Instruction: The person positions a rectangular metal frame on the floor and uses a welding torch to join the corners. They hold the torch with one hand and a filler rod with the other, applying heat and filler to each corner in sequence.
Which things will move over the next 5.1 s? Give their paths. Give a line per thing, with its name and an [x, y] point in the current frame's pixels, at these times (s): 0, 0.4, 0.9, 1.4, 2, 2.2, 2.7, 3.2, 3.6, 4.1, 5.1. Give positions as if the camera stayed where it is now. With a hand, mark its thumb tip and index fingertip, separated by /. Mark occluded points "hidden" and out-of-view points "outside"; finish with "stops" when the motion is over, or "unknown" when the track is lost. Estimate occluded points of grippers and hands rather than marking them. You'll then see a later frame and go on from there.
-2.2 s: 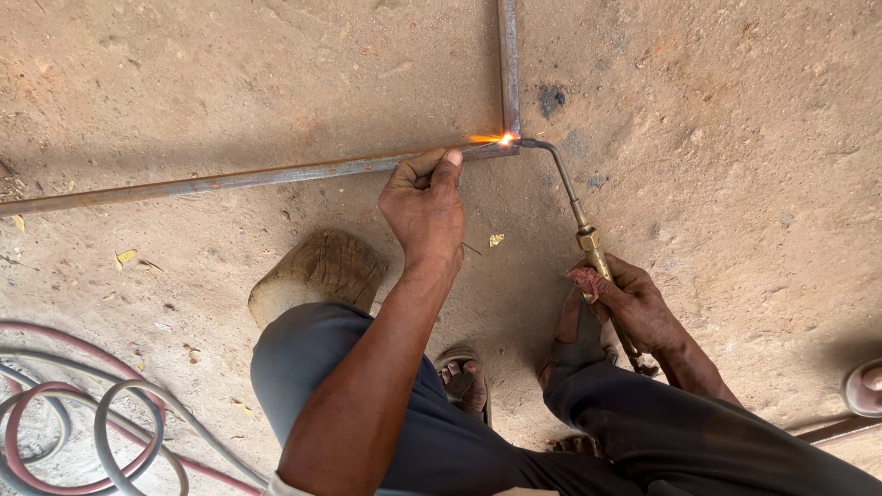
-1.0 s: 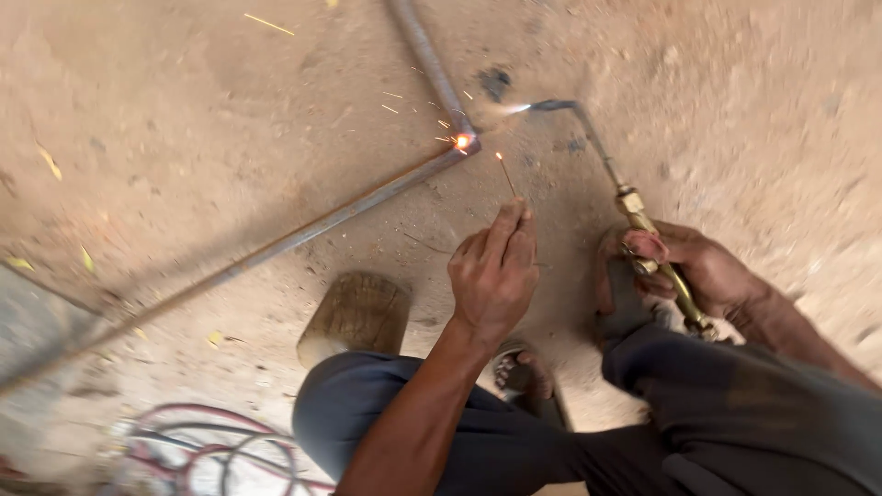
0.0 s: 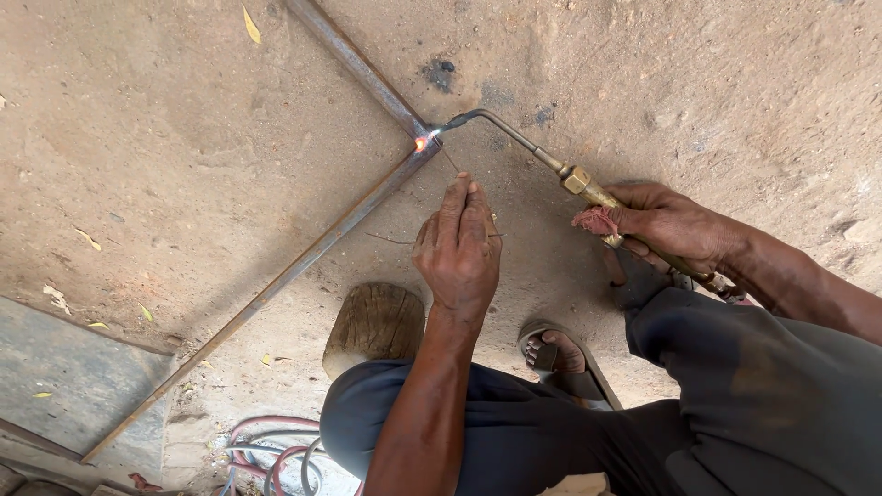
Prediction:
brass gas welding torch: [577, 180] [573, 181] [571, 181] [570, 182] [571, 180] [586, 171] [623, 213] [654, 225] [648, 229] [648, 229] [624, 197]
long thin filler rod: [409, 242] [409, 242] [409, 242] [409, 242] [409, 242] [409, 242] [412, 297] [399, 255] [411, 258] stops
left hand: [478, 189]/[477, 193] [477, 184]/[475, 183] [479, 183]/[476, 179] [477, 182]/[474, 179] [472, 179]/[470, 178] [472, 178]/[469, 176] [387, 300]/[382, 273] [370, 298]/[365, 289] [377, 294]/[376, 284] stops
right hand: [583, 218]/[569, 225] [584, 217]/[570, 227] [579, 217]/[573, 229] [581, 217]/[567, 227] [579, 216]/[565, 226] [600, 210]/[578, 211] [645, 251]/[619, 239] [681, 258]/[653, 248] [668, 266]/[646, 262] [673, 264]/[647, 251] [637, 236]/[619, 232]

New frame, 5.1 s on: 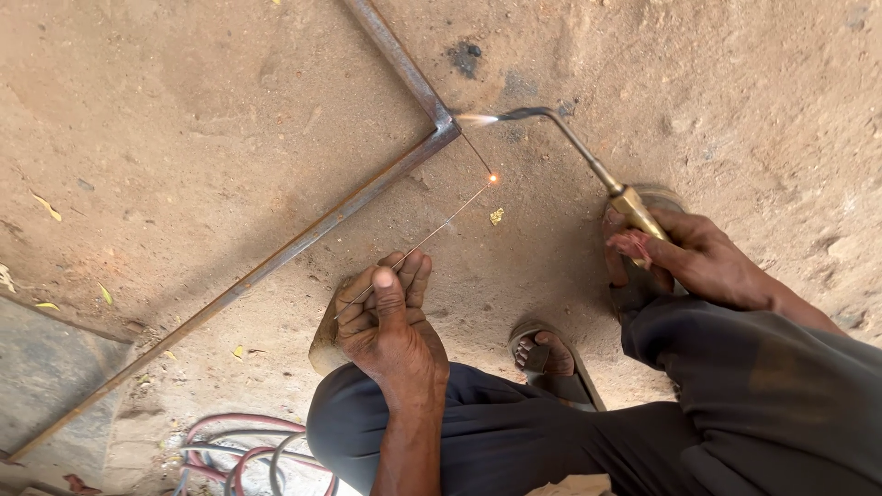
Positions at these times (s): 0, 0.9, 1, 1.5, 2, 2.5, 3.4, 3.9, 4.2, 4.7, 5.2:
brass gas welding torch: [627, 203] [582, 190] [581, 190] [580, 190] [582, 189] [581, 188] [579, 188] [578, 187] [578, 186] [614, 164] [723, 131]
short filler rod: [475, 152] [483, 154] [483, 154] [484, 155] [482, 153] [482, 150] [483, 148] [484, 148] [484, 148] [491, 151] [501, 142]
long thin filler rod: [426, 240] [432, 240] [432, 240] [430, 241] [429, 239] [429, 236] [428, 234] [431, 234] [430, 234] [432, 242] [512, 215]
left hand: [386, 277]/[384, 267] [412, 270]/[404, 267] [412, 270]/[404, 267] [412, 269]/[405, 264] [410, 266]/[402, 261] [413, 264]/[406, 260] [414, 261]/[407, 257] [417, 258]/[410, 255] [418, 259]/[410, 256] [420, 263]/[409, 261] [491, 252]/[483, 247]
right hand: [638, 241]/[619, 238] [588, 238]/[590, 244] [587, 238]/[591, 244] [587, 238]/[591, 246] [588, 237]/[586, 242] [586, 234]/[586, 243] [585, 234]/[581, 238] [587, 235]/[583, 240] [586, 230]/[585, 241] [614, 225]/[603, 214] [714, 169]/[699, 180]

